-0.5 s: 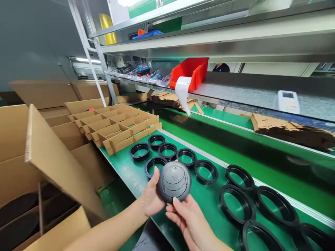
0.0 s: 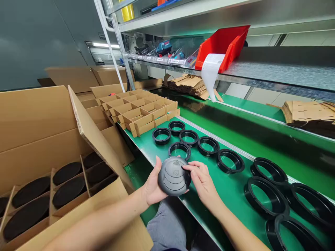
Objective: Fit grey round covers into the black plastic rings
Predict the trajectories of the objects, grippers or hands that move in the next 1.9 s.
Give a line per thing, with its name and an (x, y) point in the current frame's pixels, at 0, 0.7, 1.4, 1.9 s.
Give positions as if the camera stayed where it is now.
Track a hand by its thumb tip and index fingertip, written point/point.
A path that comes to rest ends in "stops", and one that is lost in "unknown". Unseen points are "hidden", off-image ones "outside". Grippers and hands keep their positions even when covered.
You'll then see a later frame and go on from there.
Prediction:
grey round vent cover: (174, 176) (181, 188) (175, 189) (188, 178)
left hand: (158, 157)/(180, 160) (166, 165)/(184, 174) (170, 167)/(187, 178) (176, 155)/(172, 148)
right hand: (193, 173)/(185, 169) (194, 176)/(182, 176) (170, 222)/(172, 178) (185, 186)/(190, 161)

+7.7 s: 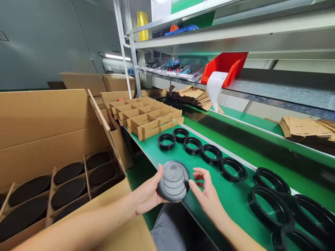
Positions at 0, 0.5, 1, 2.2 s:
grey round vent cover: (174, 181) (165, 192) (167, 184) (195, 171)
black plastic ring: (166, 142) (166, 142) (166, 142) (179, 168)
left hand: (162, 164)/(180, 175) (154, 171)/(171, 185) (157, 167)/(172, 178) (179, 166)/(177, 161)
right hand: (189, 183)/(189, 176) (172, 187)/(167, 184) (169, 210)/(170, 179) (188, 188)/(196, 157)

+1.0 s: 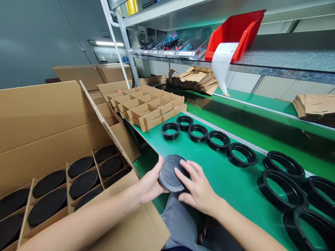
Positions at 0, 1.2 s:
grey round vent cover: (174, 174) (202, 159)
black plastic ring: (170, 130) (185, 156)
left hand: (163, 157)/(179, 167) (185, 155)/(183, 149)
right hand: (179, 199)/(176, 169) (196, 176)/(203, 145)

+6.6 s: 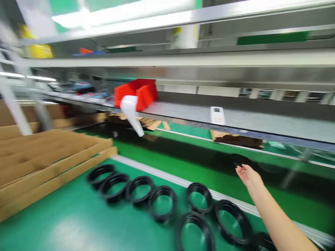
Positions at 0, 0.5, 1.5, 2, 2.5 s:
grey round vent cover: (240, 162) outside outside outside (156, 228)
right hand: (240, 166)/(239, 166) outside outside outside (137, 249)/(169, 193)

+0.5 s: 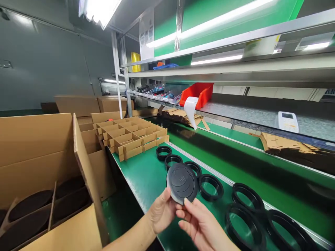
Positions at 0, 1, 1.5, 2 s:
grey round vent cover: (182, 183) (159, 223) (174, 212) (228, 188)
right hand: (188, 201)/(180, 202) (175, 217)/(164, 208) (161, 241)/(175, 193) (217, 193)/(236, 171)

